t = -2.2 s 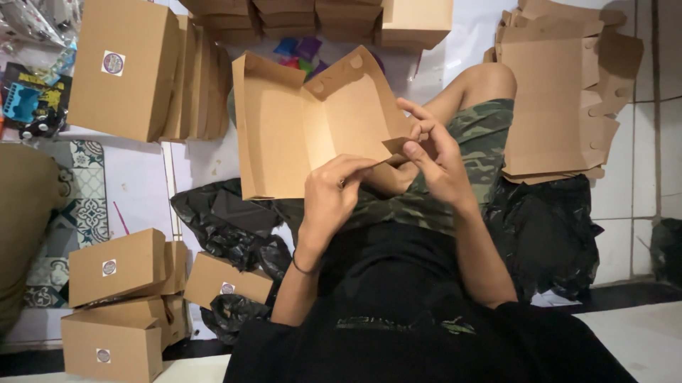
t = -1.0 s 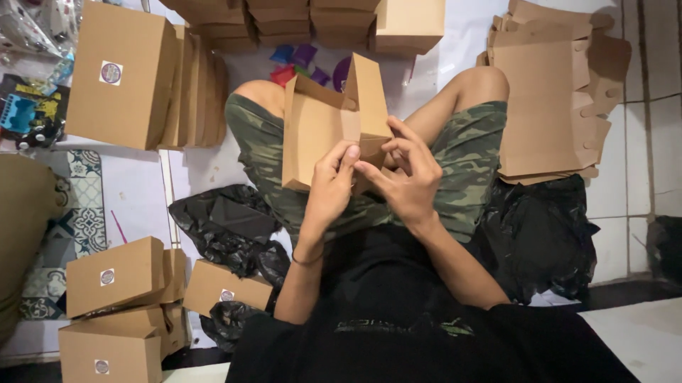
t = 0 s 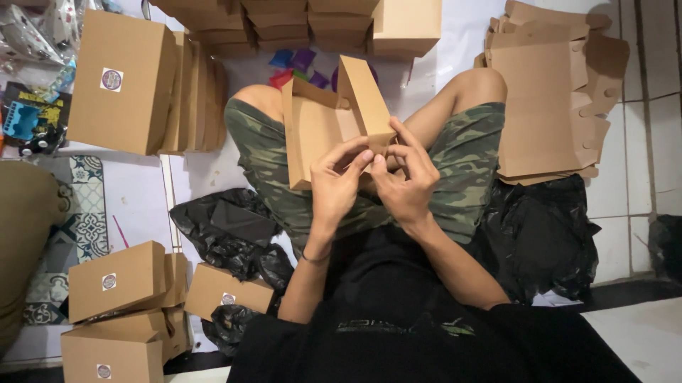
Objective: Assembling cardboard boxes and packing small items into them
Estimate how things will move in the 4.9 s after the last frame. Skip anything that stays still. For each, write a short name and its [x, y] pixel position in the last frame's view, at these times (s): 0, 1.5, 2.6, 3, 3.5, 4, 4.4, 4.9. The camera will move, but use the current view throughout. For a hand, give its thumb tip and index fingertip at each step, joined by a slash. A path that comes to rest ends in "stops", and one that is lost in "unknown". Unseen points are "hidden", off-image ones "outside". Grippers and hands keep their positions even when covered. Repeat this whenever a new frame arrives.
open brown cardboard box: [339, 122] [341, 118] [348, 126] [349, 131] [348, 141] [349, 116] [351, 108] [355, 109]
left hand: [371, 153]/[367, 138] [373, 153]/[382, 137] [397, 173]/[399, 153] [400, 156]/[399, 147] [401, 168]/[402, 165] [367, 132]/[368, 130] [371, 127]/[373, 119] [372, 168]/[369, 142]
right hand: [380, 152]/[385, 153] [381, 147]/[387, 145] [398, 179]/[407, 168] [396, 165]/[411, 145] [410, 151]/[413, 142] [387, 163]/[403, 155] [364, 170]/[393, 156] [397, 154]/[398, 154]

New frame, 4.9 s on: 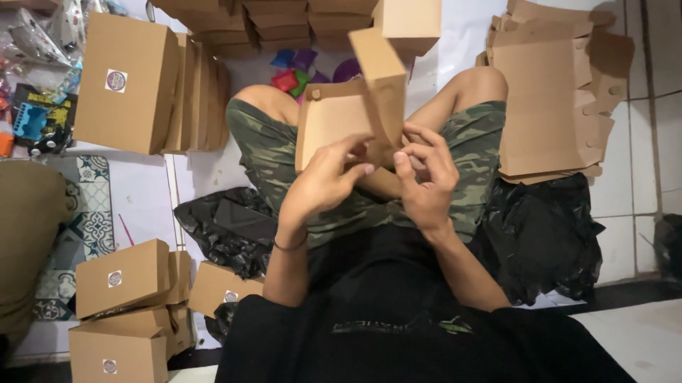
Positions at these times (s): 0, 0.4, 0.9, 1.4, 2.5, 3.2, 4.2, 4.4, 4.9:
open brown cardboard box: [355, 109] [359, 108] [357, 106] [353, 103] [352, 99] [390, 99] [367, 129] [338, 147] [304, 195]
left hand: [371, 167]/[369, 141] [372, 155]/[376, 153] [377, 142]/[374, 146] [374, 140]/[382, 138] [374, 139]/[374, 142] [413, 164]/[419, 159] [310, 204]/[307, 163] [229, 176]/[251, 144] [210, 186]/[220, 172]
right hand: [397, 153]/[398, 153] [398, 148]/[399, 146] [389, 140]/[394, 138] [382, 137]/[383, 134] [374, 137]/[389, 134] [489, 124]/[467, 104] [428, 182]/[438, 139] [396, 209]/[397, 179] [366, 255]/[363, 223]

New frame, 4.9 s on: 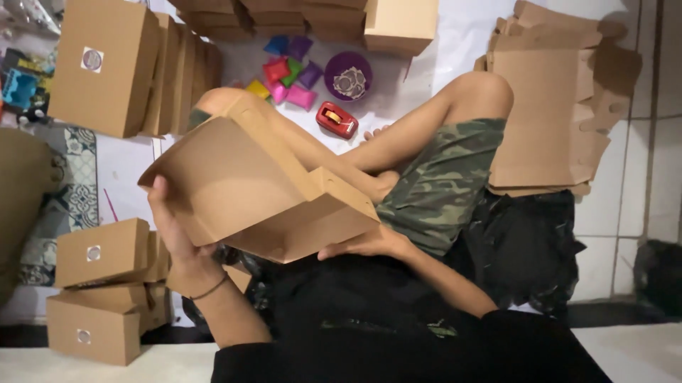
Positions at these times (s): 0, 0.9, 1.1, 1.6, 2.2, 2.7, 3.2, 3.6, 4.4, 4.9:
open brown cardboard box: [264, 189] [218, 201] [232, 212] [220, 177] [219, 177] [223, 187] [212, 188] stops
black plastic bag: [524, 250] [524, 250] [524, 250] [524, 250] [524, 250] [524, 250] [524, 250] [508, 252] [498, 244] [476, 172]
left hand: [150, 179]/[169, 163] [94, 208]/[128, 196] [103, 205]/[135, 195] [94, 188]/[109, 195] [153, 191]/[143, 195] [168, 197]/[139, 202] [285, 183]/[272, 153] [451, 284]/[460, 261] [498, 270]/[500, 222] [437, 192]/[444, 163]
right hand: [316, 259]/[323, 223] [265, 242]/[264, 202] [261, 199]/[254, 161] [218, 150]/[236, 152] [227, 149]/[243, 142] [223, 167]/[235, 135] [427, 165]/[434, 154] [493, 236]/[506, 234] [509, 216]/[511, 208] [538, 177]/[509, 139]

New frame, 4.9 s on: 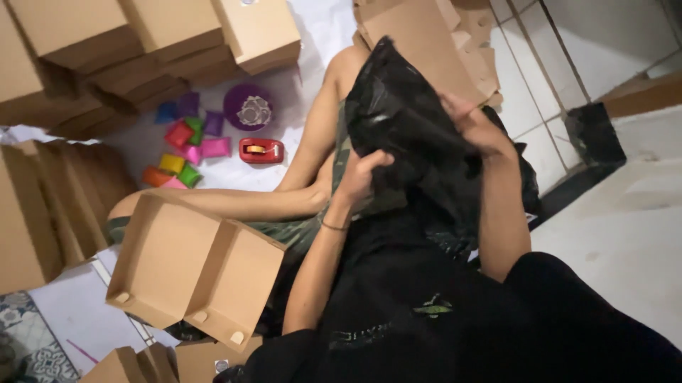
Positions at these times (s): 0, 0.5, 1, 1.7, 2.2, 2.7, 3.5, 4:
black plastic bag: [416, 128] [315, 147] [294, 186] [237, 258] [166, 286] [134, 307] [111, 251] [190, 216]
pink and purple packets: [214, 137] [214, 137] [214, 137] [202, 136] [195, 134] [197, 139] [241, 186] [270, 172]
left hand: [391, 160]/[384, 133] [284, 197]/[276, 172] [242, 225]/[254, 215] [193, 268]/[184, 248] [103, 332]/[86, 309] [59, 353]/[55, 328] [49, 282]/[46, 269] [232, 262]/[95, 265]
right hand: [460, 102]/[423, 85] [350, 134]/[364, 117] [303, 102]/[306, 123] [199, 162]/[196, 145] [187, 136]/[178, 130] [185, 137]/[183, 133] [165, 241]/[132, 212] [215, 211]/[208, 198]

